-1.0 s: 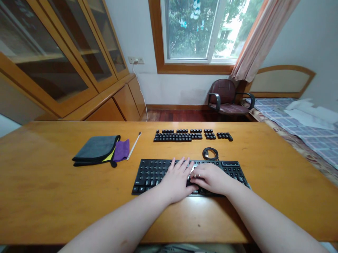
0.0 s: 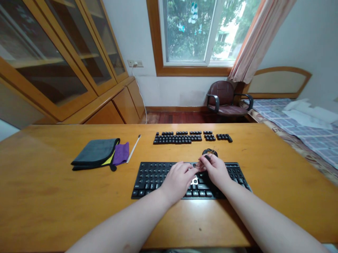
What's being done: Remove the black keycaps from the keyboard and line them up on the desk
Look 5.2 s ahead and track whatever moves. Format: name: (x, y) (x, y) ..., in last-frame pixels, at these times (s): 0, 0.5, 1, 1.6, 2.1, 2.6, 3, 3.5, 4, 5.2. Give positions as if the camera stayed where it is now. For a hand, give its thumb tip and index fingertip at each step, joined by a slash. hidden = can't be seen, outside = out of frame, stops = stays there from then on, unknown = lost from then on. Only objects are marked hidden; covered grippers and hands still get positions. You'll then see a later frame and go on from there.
wire keycap puller: (206, 157) (206, 157) (204, 156) (220, 150) stops
black keycap: (196, 167) (195, 167) (196, 167) hidden hidden hidden hidden (194, 142) stops
left hand: (195, 177)/(199, 171) (193, 175)/(200, 170) (197, 180)/(204, 174) (200, 137)/(202, 134) (196, 143)/(196, 145) (194, 143)/(194, 142) (195, 143)/(195, 141) (186, 130)/(184, 127) (152, 141)/(152, 139) (153, 143)/(153, 139)
right hand: (201, 156)/(201, 160) (200, 157)/(199, 160) (199, 158)/(197, 161) (215, 148)/(212, 150) stops

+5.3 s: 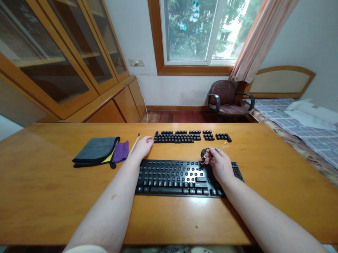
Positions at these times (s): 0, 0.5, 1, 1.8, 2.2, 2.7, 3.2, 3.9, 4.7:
wire keycap puller: (217, 150) (202, 161) (197, 169) (204, 162) (200, 165) (201, 167) (202, 168) (211, 156) (232, 147)
left hand: (152, 141)/(152, 138) (191, 175)/(190, 159) (202, 189)/(198, 163) (200, 184)/(197, 163) stops
right hand: (210, 148)/(208, 151) (197, 165)/(197, 168) (194, 177)/(191, 179) (198, 165)/(198, 170) (194, 169)/(195, 173) (196, 171)/(196, 175) (196, 173)/(196, 176) (205, 154)/(203, 161) (239, 139)/(231, 143)

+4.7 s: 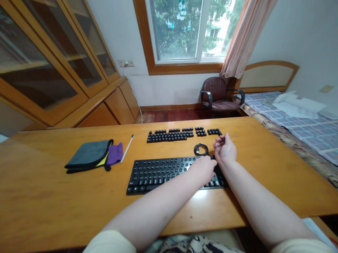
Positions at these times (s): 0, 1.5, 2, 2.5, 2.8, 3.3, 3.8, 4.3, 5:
wire keycap puller: (222, 141) (195, 154) (192, 162) (198, 135) (197, 137) (194, 140) (193, 136) (193, 137) (206, 149)
wide black keycap: hidden (187, 164) (186, 168) (194, 138) (193, 139) (191, 139) stops
left hand: (216, 173)/(215, 167) (188, 161)/(192, 154) (188, 162)/(191, 154) (176, 150)/(178, 147) (176, 150)/(179, 147) (178, 151)/(180, 148) (178, 151)/(180, 149) (178, 151)/(181, 149) (198, 194)/(196, 160)
right hand: (228, 133)/(221, 137) (190, 165)/(184, 159) (190, 168)/(187, 163) (198, 140)/(198, 138) (196, 140)/(197, 139) (193, 139)/(193, 140) (192, 138)/(192, 139) (192, 138)/(192, 139) (204, 152)/(203, 155)

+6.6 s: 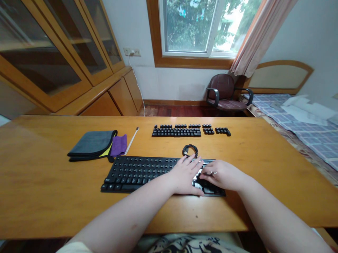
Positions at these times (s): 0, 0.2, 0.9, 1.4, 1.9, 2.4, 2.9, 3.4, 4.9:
wire keycap puller: (208, 174) (209, 173) (221, 164) (226, 140) (217, 156) (215, 155) (213, 150) (212, 151) (223, 137)
black keycap: hidden hidden (204, 167) (219, 145) (197, 159) (197, 160) hidden hidden (220, 136)
right hand: (201, 177)/(202, 178) (202, 177)/(203, 179) (210, 166)/(207, 166) (220, 140)/(220, 143) (206, 157)/(202, 157) (206, 154)/(202, 156) (204, 149)/(202, 154) (208, 152)/(202, 150) (221, 136)/(219, 135)

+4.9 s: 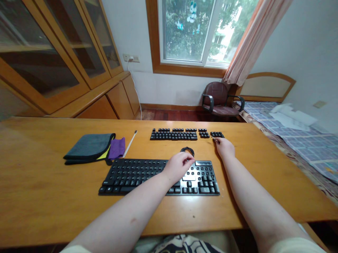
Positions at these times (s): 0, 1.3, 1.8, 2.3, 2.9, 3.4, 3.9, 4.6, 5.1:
wire keycap puller: (218, 141) (217, 139) (224, 137) (210, 163) (201, 171) (207, 166) (214, 157) (212, 156) (208, 157)
black keycap: hidden hidden hidden hidden hidden hidden (204, 169) (198, 166) (196, 168)
left hand: (194, 161)/(194, 161) (193, 162)/(194, 163) (195, 166)/(196, 166) (207, 195)/(201, 164) (204, 191)/(199, 161) unknown
right hand: (216, 140)/(214, 139) (217, 140)/(216, 137) (220, 136)/(218, 135) (201, 166)/(205, 173) (194, 180)/(200, 180) (198, 169)/(200, 174) (205, 154)/(204, 166) (203, 153)/(200, 162) (199, 154)/(198, 162)

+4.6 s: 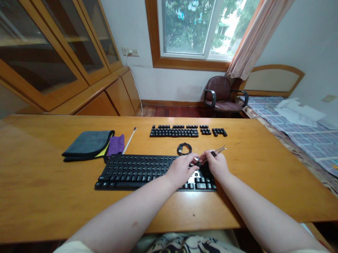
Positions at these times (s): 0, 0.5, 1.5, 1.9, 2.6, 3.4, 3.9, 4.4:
wire keycap puller: (213, 154) (209, 154) (228, 140) (226, 141) (223, 137) (224, 137) (225, 145) (207, 158)
black keycap: (199, 164) (197, 166) (219, 144) (219, 142) (220, 136) stops
left hand: (198, 169)/(201, 158) (196, 169)/(200, 166) (195, 163)/(196, 157) (193, 160)/(196, 156) (192, 160)/(196, 157) (192, 160)/(196, 158) (205, 189)/(205, 162) (199, 182)/(200, 158)
right hand: (204, 150)/(201, 159) (200, 152)/(198, 159) (221, 143)/(222, 143) (221, 140)/(221, 141) (221, 137)/(221, 137) (223, 138)/(221, 136) (219, 142)/(216, 152) (199, 161)/(201, 167)

